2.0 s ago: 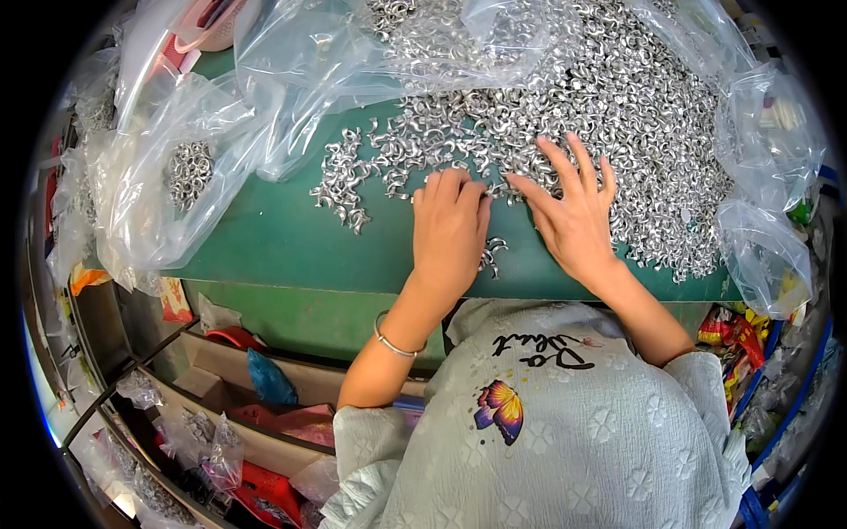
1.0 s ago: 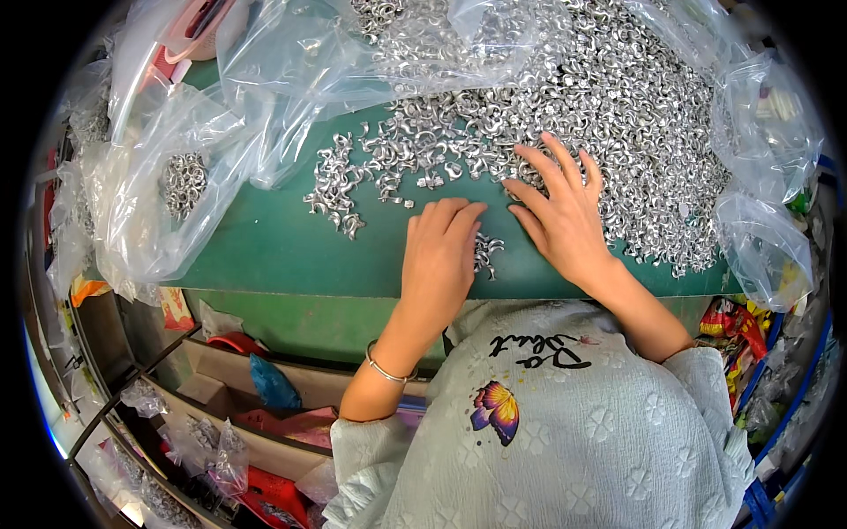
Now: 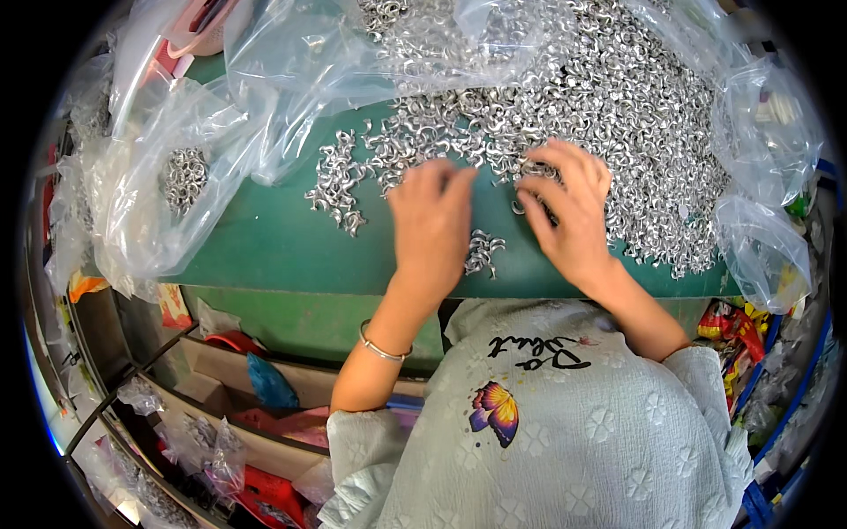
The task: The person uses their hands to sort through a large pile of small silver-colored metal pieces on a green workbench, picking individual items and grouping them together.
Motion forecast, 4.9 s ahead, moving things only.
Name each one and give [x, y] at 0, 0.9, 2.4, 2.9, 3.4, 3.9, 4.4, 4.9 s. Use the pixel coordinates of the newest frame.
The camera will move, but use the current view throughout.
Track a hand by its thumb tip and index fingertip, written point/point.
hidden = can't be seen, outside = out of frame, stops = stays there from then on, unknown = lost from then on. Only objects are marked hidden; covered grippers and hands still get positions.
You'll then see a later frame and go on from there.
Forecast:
left hand: [462, 191]/[466, 169] [483, 184]/[473, 167] [388, 207]/[384, 186] [406, 207]/[405, 186] [465, 238]/[476, 215] [377, 202]/[371, 187] [442, 248]/[440, 233] [424, 220]/[418, 208]
right hand: [520, 199]/[519, 187] [520, 193]/[517, 174] [468, 181]/[456, 162] [455, 190]/[453, 174] [433, 179]/[416, 165] [414, 193]/[407, 178] [424, 180]/[406, 168] [450, 153]/[435, 140]

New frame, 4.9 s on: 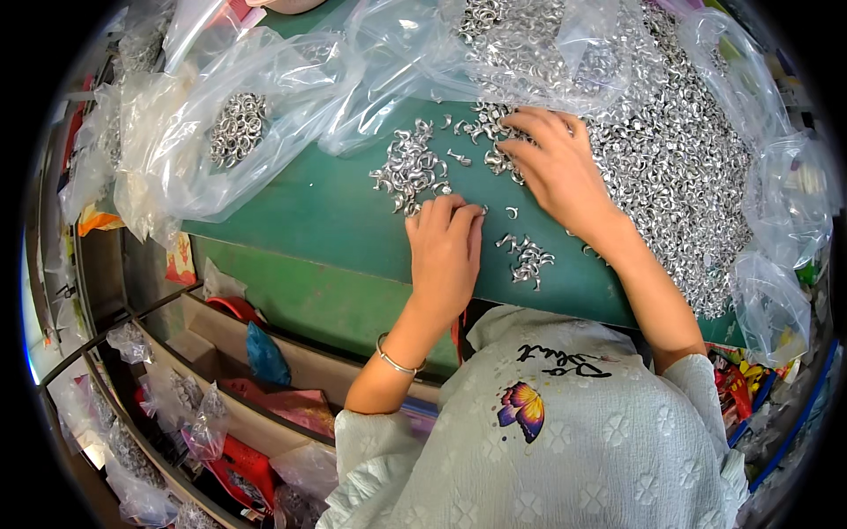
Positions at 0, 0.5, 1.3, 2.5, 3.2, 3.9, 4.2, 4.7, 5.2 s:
small handful of silver metal pieces: [528, 259] [528, 259] [528, 259] [517, 267] [513, 265] stops
loose cluster of curved silver metal pieces: [409, 167] [409, 167] [409, 167] [409, 167] [409, 167] [409, 167] [409, 167] [398, 157] [389, 165]
left hand: [479, 223]/[477, 210] [462, 212]/[465, 197] [448, 182]/[445, 165] [486, 319]/[499, 317] [453, 289]/[480, 299] [417, 241]/[410, 218] [416, 242]/[413, 227] [457, 270]/[467, 234] [429, 232]/[426, 201]
right hand: [516, 165]/[505, 150] [492, 196]/[492, 188] [482, 179]/[485, 165] [533, 277]/[519, 245] [500, 289]/[479, 245] [467, 237]/[456, 222] [437, 214]/[435, 205] [448, 194]/[436, 177] [459, 157]/[446, 143]

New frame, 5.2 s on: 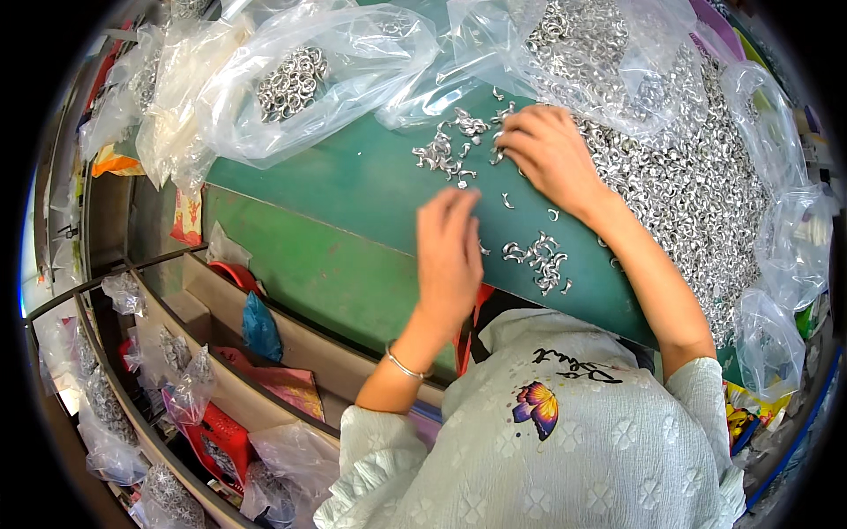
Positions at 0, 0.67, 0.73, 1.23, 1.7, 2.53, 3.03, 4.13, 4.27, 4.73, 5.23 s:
loose cluster of curved silver metal pieces: [443, 148] [417, 153] [417, 152] [422, 154] [419, 151] [386, 152] stops
left hand: [470, 221]/[474, 189] [405, 152]/[404, 142] [398, 152]/[396, 140] [402, 161]/[399, 146] [431, 176]/[425, 147] [444, 185]/[440, 169] [466, 196]/[475, 174] [468, 173]/[470, 151] [475, 187]/[475, 161] [430, 171]/[429, 147] [421, 176]/[417, 157]
right hand: [508, 155]/[499, 139] [483, 169]/[477, 156] [495, 162]/[491, 152] [495, 165]/[493, 156] [462, 155]/[456, 146] [515, 200]/[513, 184] [498, 177]/[481, 168] [509, 136]/[507, 117] [518, 119]/[513, 100] [488, 142]/[468, 120] [459, 145]/[434, 120]

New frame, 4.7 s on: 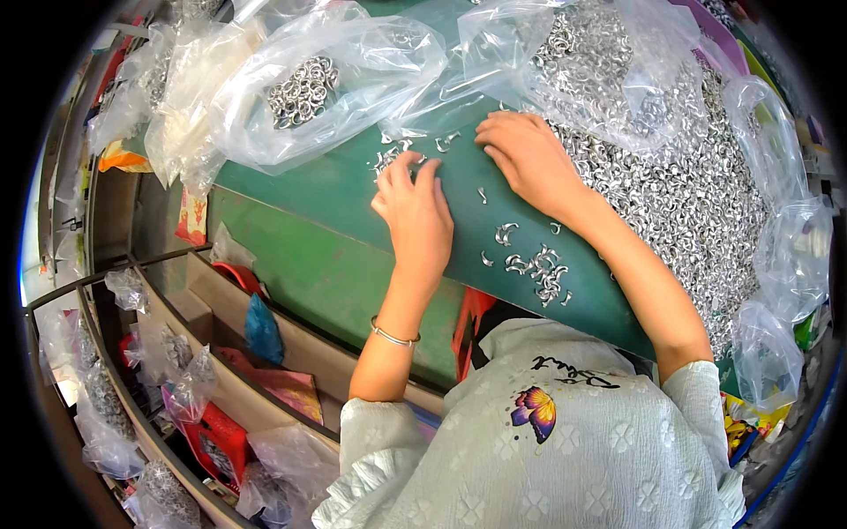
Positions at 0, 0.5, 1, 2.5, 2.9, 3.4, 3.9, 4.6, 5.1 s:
loose cluster of curved silver metal pieces: [393, 157] [397, 160] [392, 163] [397, 197] [390, 198] [382, 193] [364, 196] stops
left hand: [434, 183]/[434, 160] [425, 187]/[422, 169] [385, 190]/[374, 162] [411, 203]/[400, 194] [395, 217]/[379, 203] [379, 197]/[375, 189] [372, 195]/[366, 191] [407, 208]/[389, 189] [463, 225]/[455, 205]
right hand: [492, 155]/[473, 133] [464, 157]/[439, 133] [448, 158]/[421, 152] [463, 199]/[456, 187] [439, 188]/[426, 173] [425, 192]/[408, 183] [454, 206]/[422, 190] [474, 219]/[458, 195] [493, 192]/[477, 170]

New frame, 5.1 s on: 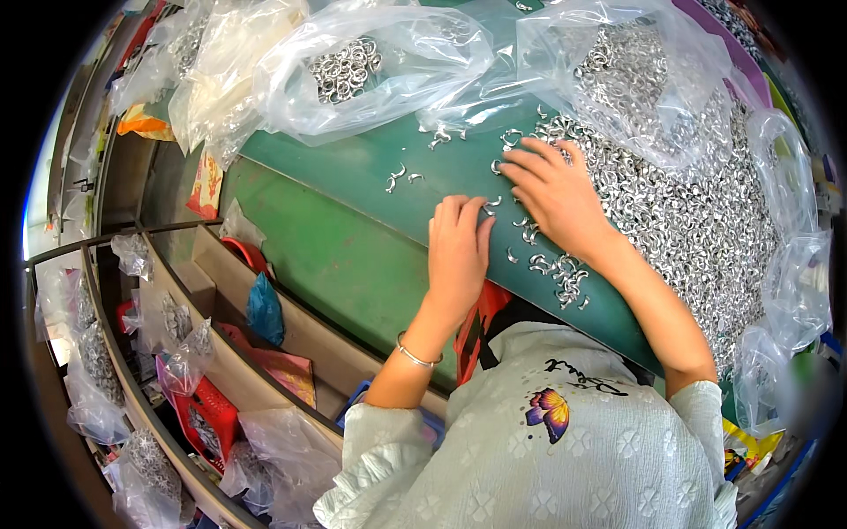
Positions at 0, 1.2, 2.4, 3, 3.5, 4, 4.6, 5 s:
small handful of silver metal pieces: [562, 275] [562, 275] [559, 267] [564, 271] [562, 268] [555, 279] [526, 307] [539, 321]
loose cluster of curved silver metal pieces: [398, 176] [421, 167] [404, 177] stops
left hand: [490, 222]/[484, 200] [423, 175]/[412, 155] [522, 247]/[526, 200] [538, 251]/[551, 207] [539, 253]/[549, 221] [536, 303]/[566, 330] [526, 271]/[570, 295] [539, 294]/[555, 311]
right hand: [523, 192]/[509, 169] [533, 200]/[516, 179] [544, 213]/[540, 197] [580, 239]/[579, 221] [594, 227]/[590, 209] [559, 265]/[537, 249] [543, 342]/[526, 312] [548, 365]/[539, 350]

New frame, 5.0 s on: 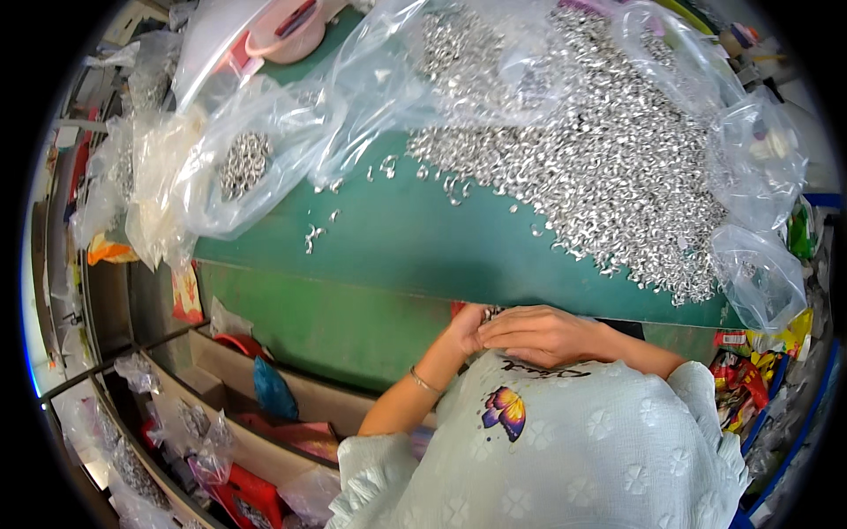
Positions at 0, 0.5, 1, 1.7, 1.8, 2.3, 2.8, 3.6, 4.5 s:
small handful of silver metal pieces: [491, 315] [501, 307] [642, 43] hidden hidden hidden hidden hidden hidden
left hand: [491, 289]/[511, 299] [497, 273]/[513, 277] [637, 22]/[635, 28] [401, 229]/[394, 211] [355, 236]/[324, 221] [394, 181]/[371, 154] [461, 197]/[457, 146] [424, 190]/[424, 175] [380, 302]/[374, 294]
right hand: [508, 353]/[490, 342] [580, 262]/[564, 255] [621, 255]/[610, 244] [569, 278]/[570, 247] [560, 265]/[563, 229] [493, 205]/[497, 150] [479, 193]/[487, 144] [499, 242]/[486, 226] [558, 232]/[558, 206]

